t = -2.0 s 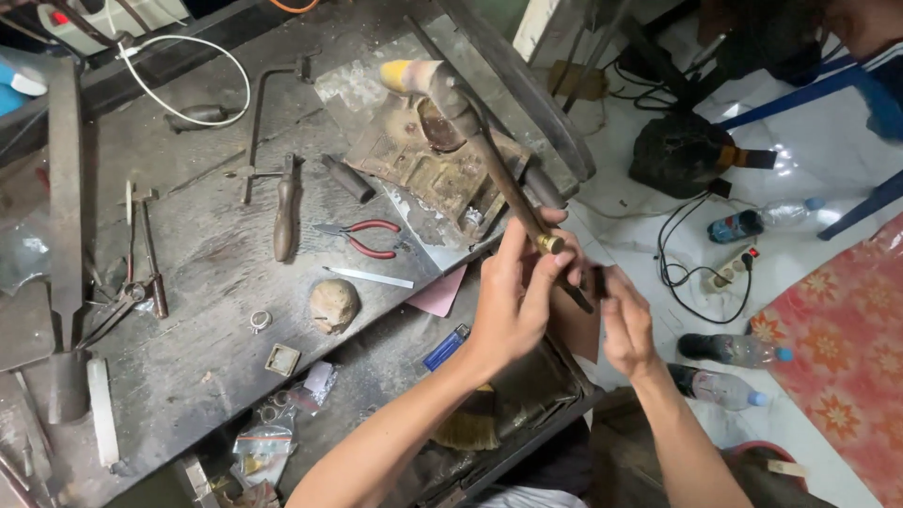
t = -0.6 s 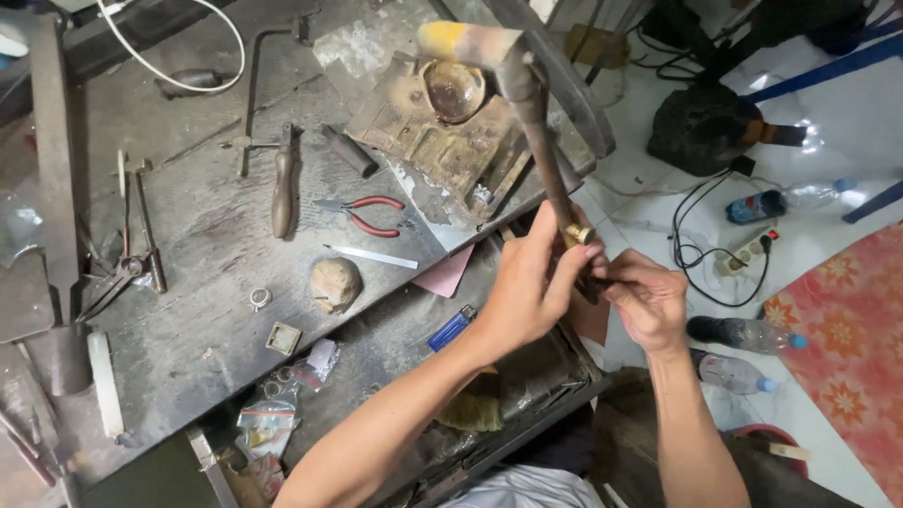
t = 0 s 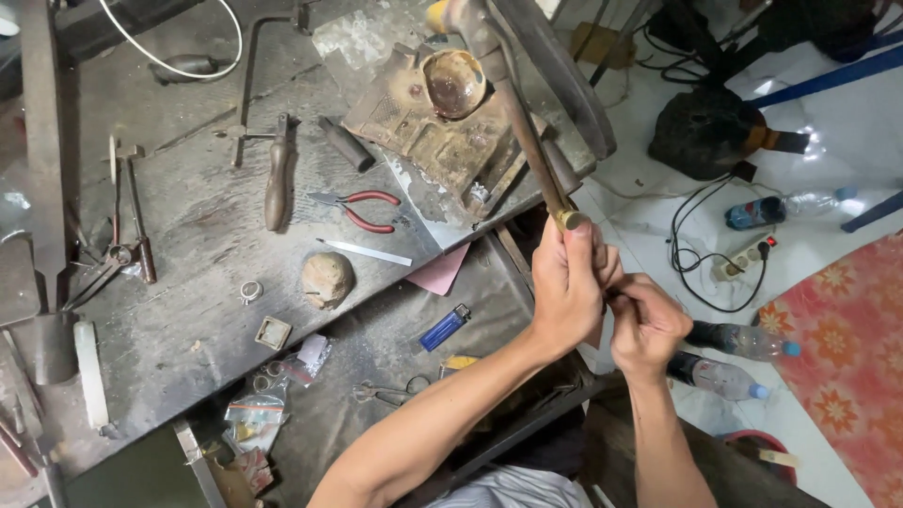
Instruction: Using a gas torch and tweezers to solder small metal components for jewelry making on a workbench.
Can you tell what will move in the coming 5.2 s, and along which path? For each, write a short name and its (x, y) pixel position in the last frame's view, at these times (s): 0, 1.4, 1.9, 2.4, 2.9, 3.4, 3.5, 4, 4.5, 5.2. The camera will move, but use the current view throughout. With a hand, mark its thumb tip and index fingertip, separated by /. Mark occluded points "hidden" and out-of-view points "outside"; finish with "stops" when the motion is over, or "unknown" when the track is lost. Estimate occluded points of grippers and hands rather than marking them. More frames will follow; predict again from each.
brass gas torch: (528, 141) (496, 370) (604, 308) (636, 282) (631, 273) (632, 272) (630, 271) (616, 266) (614, 263) (580, 276)
blue lighter: (444, 327) (445, 330) (523, 299) (539, 246) (559, 176) (554, 177) (553, 200) (423, 339) stops
left hand: (574, 222)/(590, 245) (567, 362)/(582, 377) (612, 362)/(629, 339) (620, 367)/(628, 347) (624, 360)/(625, 336) (620, 360)/(621, 343) (614, 361)/(620, 345) (620, 349)/(626, 350) (619, 396)/(604, 319) (365, 384)/(366, 360)
right hand: (616, 287)/(607, 298) (465, 322)/(460, 296) (539, 292)/(538, 277) (599, 216)/(595, 222) (555, 178)/(566, 178) (554, 178)/(563, 184) (546, 222)/(569, 175) (588, 273)/(567, 265) (622, 326)/(631, 307) (615, 333)/(626, 326)

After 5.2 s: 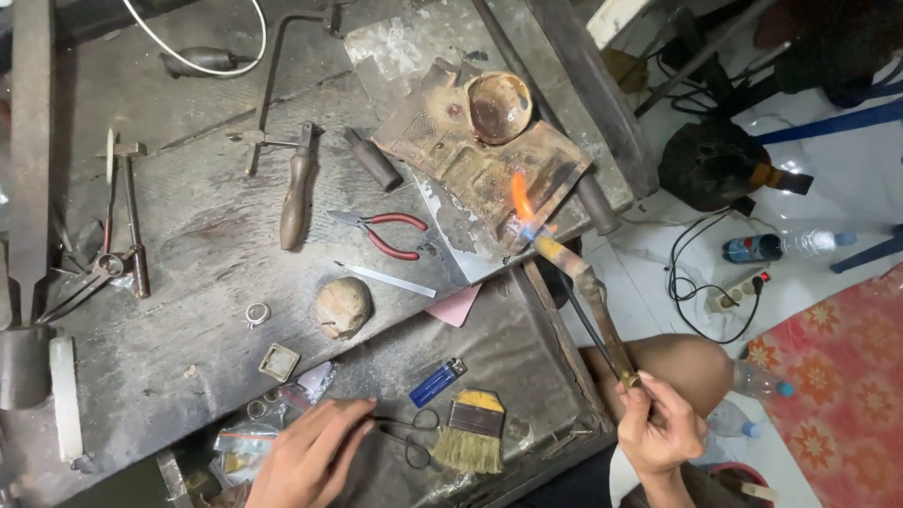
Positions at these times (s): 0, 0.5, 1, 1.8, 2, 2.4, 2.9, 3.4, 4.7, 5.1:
brass gas torch: (601, 319) (593, 326) (595, 324) (607, 319) (607, 320) (620, 315) (625, 318) (626, 323) (619, 330) (618, 326)
left hand: (371, 430)/(373, 403) (370, 424)/(370, 406) (365, 420)/(367, 405) (361, 414)/(361, 401) (361, 413)/(360, 401) (361, 414)/(360, 399) (359, 411)/(358, 398) (352, 412)/(352, 402) (345, 416)/(345, 406) (345, 416)/(343, 405)
right hand: (635, 384)/(647, 377) (625, 395)/(637, 386) (627, 393)/(637, 383) (645, 389)/(651, 377) (650, 389)/(657, 377) (657, 385)/(663, 372) (660, 388)/(669, 375) (659, 393)/(669, 382) (650, 403)/(659, 392) (646, 400)/(658, 390)

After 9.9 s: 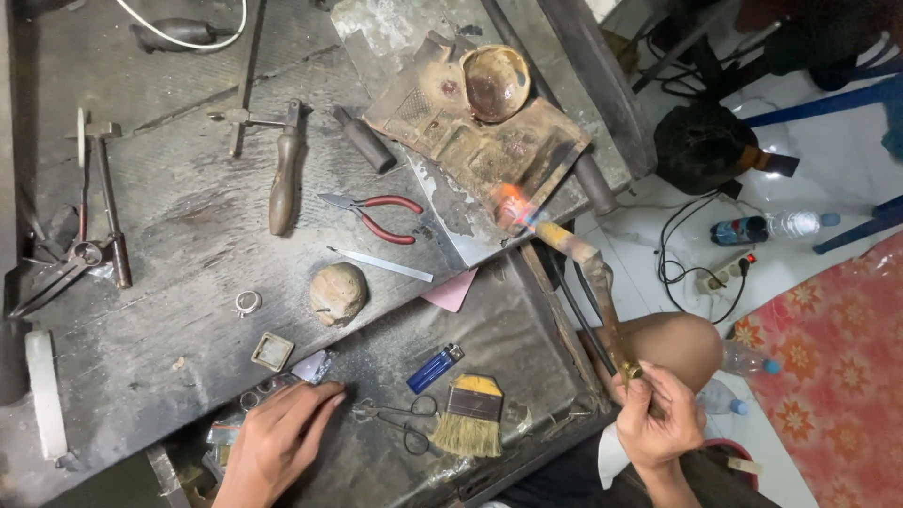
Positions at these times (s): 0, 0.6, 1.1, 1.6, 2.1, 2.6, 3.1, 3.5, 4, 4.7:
brass gas torch: (605, 305) (604, 305) (605, 305) (610, 301) (617, 291) (616, 297) (613, 294) stops
left hand: (341, 403)/(341, 391) (339, 403)/(337, 390) (339, 402)/(338, 389) (340, 400)/(341, 387) (345, 392)/(346, 376) stops
right hand: (639, 376)/(649, 368) (636, 379)/(645, 368) (638, 378)/(646, 366) (646, 375)/(654, 365) (662, 365)/(672, 354) (664, 362)/(670, 352) (660, 360)/(666, 349) stops

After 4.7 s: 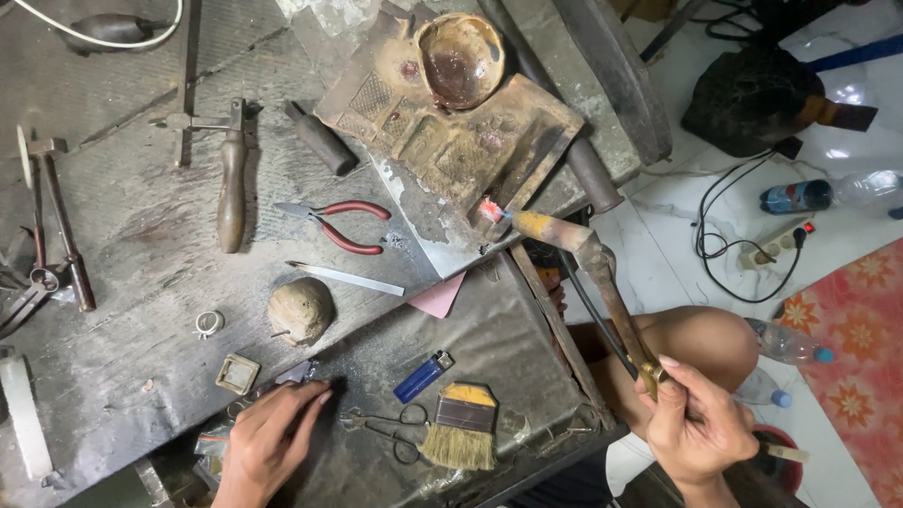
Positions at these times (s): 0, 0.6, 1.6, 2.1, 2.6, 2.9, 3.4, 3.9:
brass gas torch: (614, 296) (679, 195) outside outside stops
steel tweezers: (348, 278) (348, 278) (348, 278) (348, 278) (350, 264) (498, 289) (524, 277) (519, 263)
left hand: (329, 402)/(327, 389) (331, 404)/(328, 391) (318, 423)/(319, 408) (312, 455)/(312, 440) (312, 468)/(312, 454) (309, 463)/(314, 443) (322, 449)/(328, 429) (316, 451)/(321, 432)
right hand: (667, 374)/(675, 361) (696, 282)/(741, 253) outside (332, 232)/(331, 248) (391, 292)/(387, 291) (507, 306)/(516, 289) (521, 281)/(532, 275) (518, 261)/(522, 261)

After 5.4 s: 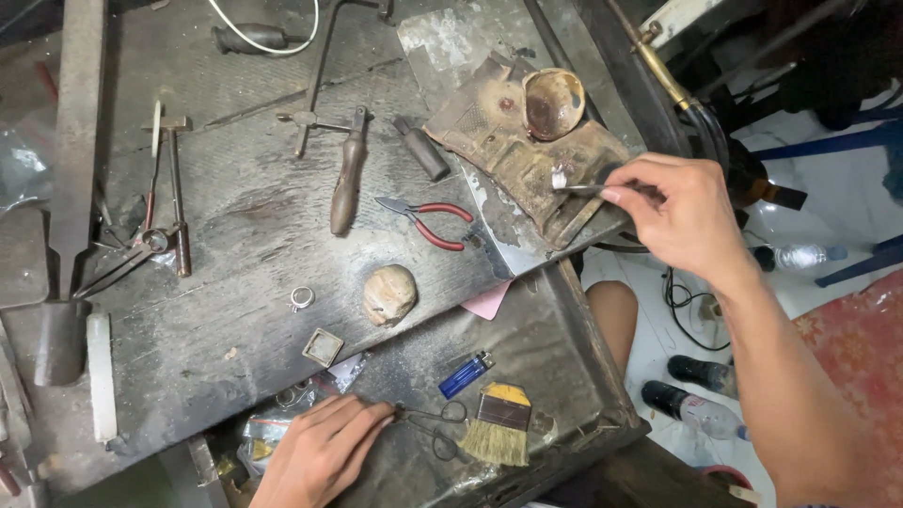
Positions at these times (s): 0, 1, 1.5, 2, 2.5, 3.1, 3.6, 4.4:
steel tweezers: (600, 190) (599, 208) (586, 220) (578, 227) (576, 230) (578, 229) (584, 223) (607, 204)
wide silver ring: (559, 179) (558, 185) (557, 197) (555, 203) (554, 206) (557, 205) (559, 184) (553, 177)
right hand: (603, 192)/(603, 187) (593, 206)/(594, 206) (590, 221)/(594, 222) (587, 231)/(587, 241) (584, 231)/(597, 270) (585, 232)/(588, 247) (581, 223)/(589, 223) (599, 202)/(599, 206)

